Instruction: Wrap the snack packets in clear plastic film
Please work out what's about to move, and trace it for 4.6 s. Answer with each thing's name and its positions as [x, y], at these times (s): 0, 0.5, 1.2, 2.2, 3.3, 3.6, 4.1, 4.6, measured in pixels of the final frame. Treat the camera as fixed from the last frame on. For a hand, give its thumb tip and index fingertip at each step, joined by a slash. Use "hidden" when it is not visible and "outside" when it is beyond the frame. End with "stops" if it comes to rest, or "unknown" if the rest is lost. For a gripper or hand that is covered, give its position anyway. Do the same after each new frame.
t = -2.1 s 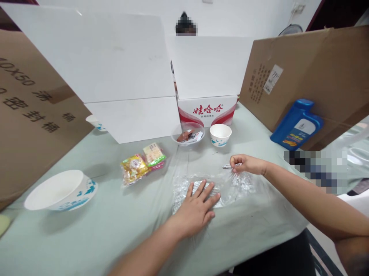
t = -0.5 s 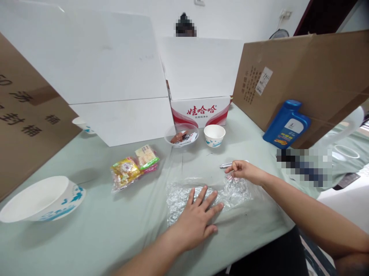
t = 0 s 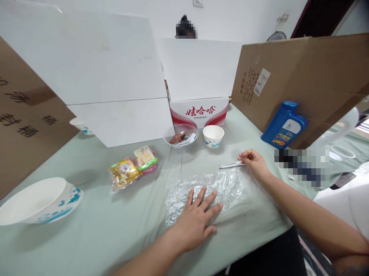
clear plastic film sheet: [208, 191] [206, 191] [204, 194] [205, 191] [208, 187] [206, 188] [224, 204] [209, 186]
left hand: [214, 229]/[223, 205] [214, 228]/[223, 206] [217, 231]/[219, 202] [181, 226]/[185, 202] [194, 193]/[195, 182] [209, 223]/[205, 190] [216, 228]/[219, 208] [200, 220]/[206, 218]
right hand: [239, 158]/[243, 156] [236, 183]/[234, 188] [229, 170]/[228, 170] [236, 200]/[231, 192] [222, 198]/[217, 180] [229, 208]/[219, 181] [255, 235]/[245, 236] [202, 172]/[199, 170]

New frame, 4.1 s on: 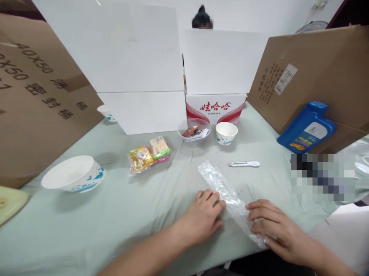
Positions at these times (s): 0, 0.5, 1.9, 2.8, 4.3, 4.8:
clear plastic film sheet: [232, 202] [217, 182] [211, 181] [212, 181] hidden hidden
green-edged cracker packet: [160, 147] [160, 147] [160, 147] [160, 147] [156, 148] [202, 164]
left hand: [222, 223]/[226, 205] [206, 213]/[213, 212] [204, 188]/[210, 188] [206, 198]/[207, 197] [208, 195]/[210, 188] [199, 180]/[202, 175]
right hand: [262, 237]/[251, 235] [212, 168]/[209, 166] [223, 190]/[217, 197] [213, 178]/[209, 178] [169, 156]/[154, 148] [207, 159]/[207, 163]

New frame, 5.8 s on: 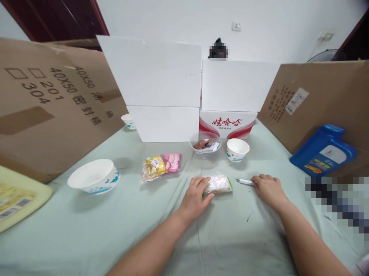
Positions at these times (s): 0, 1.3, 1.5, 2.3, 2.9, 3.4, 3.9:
clear plastic film sheet: hidden [228, 192] [226, 194] [220, 210] [222, 213] [223, 210] [217, 211]
green-edged cracker packet: [218, 184] [225, 187] [225, 187] [222, 192] [230, 187] [208, 132] [204, 138]
white utility knife: [248, 182] [273, 185] stops
left hand: [210, 194]/[213, 180] [198, 184]/[203, 184] [199, 214]/[208, 219] [206, 199]/[212, 183] [205, 225]/[208, 186] [206, 226]/[208, 189] [207, 227]/[207, 191]
right hand: [254, 180]/[251, 181] [251, 178]/[248, 175] [245, 193]/[237, 179] [234, 200]/[229, 185] [239, 184]/[233, 178] [212, 132]/[212, 131] [203, 136]/[208, 133]

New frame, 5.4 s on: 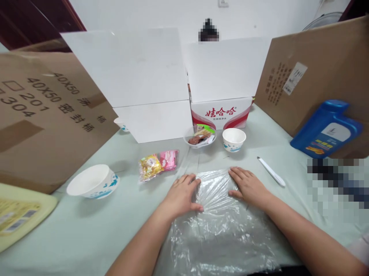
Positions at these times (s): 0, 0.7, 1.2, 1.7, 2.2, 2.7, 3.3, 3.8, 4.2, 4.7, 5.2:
clear plastic film sheet: [219, 219] [218, 219] [217, 216] [215, 219] [218, 222] [218, 223] [217, 223] [213, 220] [211, 196] [215, 191] [224, 198]
left hand: [201, 207]/[201, 182] [188, 171]/[181, 170] [181, 169]/[178, 165] [188, 172]/[184, 174] [192, 180]/[187, 174] [188, 194]/[192, 183] [186, 182]/[180, 178] [179, 168]/[173, 167] [193, 187]/[193, 186] [188, 228]/[193, 235] [197, 184]/[194, 179]
right hand: [228, 190]/[227, 173] [226, 192]/[227, 172] [229, 186]/[230, 169] [230, 233]/[216, 207] [232, 231]/[217, 206] [233, 231]/[217, 207] [234, 232]/[218, 207] [231, 228]/[217, 203] [232, 201]/[226, 190] [258, 224]/[256, 234] [256, 183]/[254, 187]

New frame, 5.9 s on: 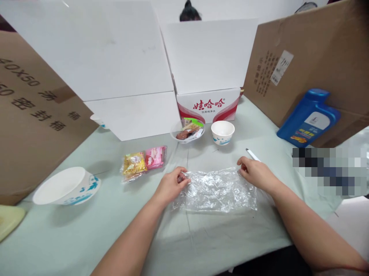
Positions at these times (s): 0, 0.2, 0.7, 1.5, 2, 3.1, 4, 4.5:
clear plastic film sheet: [215, 190] [217, 192] [217, 189] [211, 175] [204, 175] [205, 175] [224, 204] [222, 195]
left hand: [189, 180]/[187, 173] [188, 179]/[187, 173] [185, 176]/[187, 173] [190, 193]/[189, 170] [172, 199]/[175, 200] [182, 182]/[185, 175] [208, 222]/[224, 221] [208, 221]/[223, 225]
right hand: [243, 169]/[239, 165] [255, 175]/[249, 174] [248, 170]/[245, 170] [231, 174]/[233, 156] [241, 180]/[240, 183] [228, 175]/[225, 171] [243, 218]/[241, 223] [217, 166]/[217, 165]

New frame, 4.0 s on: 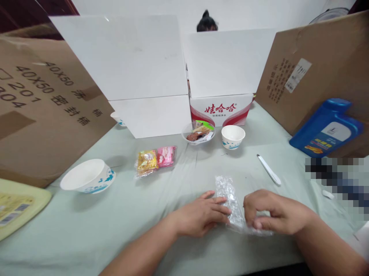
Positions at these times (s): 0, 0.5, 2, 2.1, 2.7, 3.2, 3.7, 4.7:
clear plastic film sheet: [233, 209] [230, 199] [224, 190] [224, 189] [217, 190] [216, 194] hidden hidden
white utility knife: [269, 170] [269, 170] [269, 170] [269, 170] [269, 170] [269, 170] [246, 178] [213, 189]
pink snack packet: [166, 156] [166, 156] [166, 156] [166, 156] [166, 156] [165, 156] [169, 158] [204, 186]
left hand: [215, 224]/[232, 226] [215, 224]/[230, 230] [214, 200]/[219, 188] [214, 202]/[221, 196] [210, 202]/[214, 198] [169, 167]/[172, 156] [164, 164]/[168, 156] [198, 178]/[200, 177]
right hand: [253, 224]/[251, 229] [226, 170]/[226, 168] [227, 185]/[225, 178] [227, 184]/[226, 178] [222, 195]/[216, 189] [221, 190]/[217, 191] [230, 132]/[228, 133] [229, 190]/[216, 188]

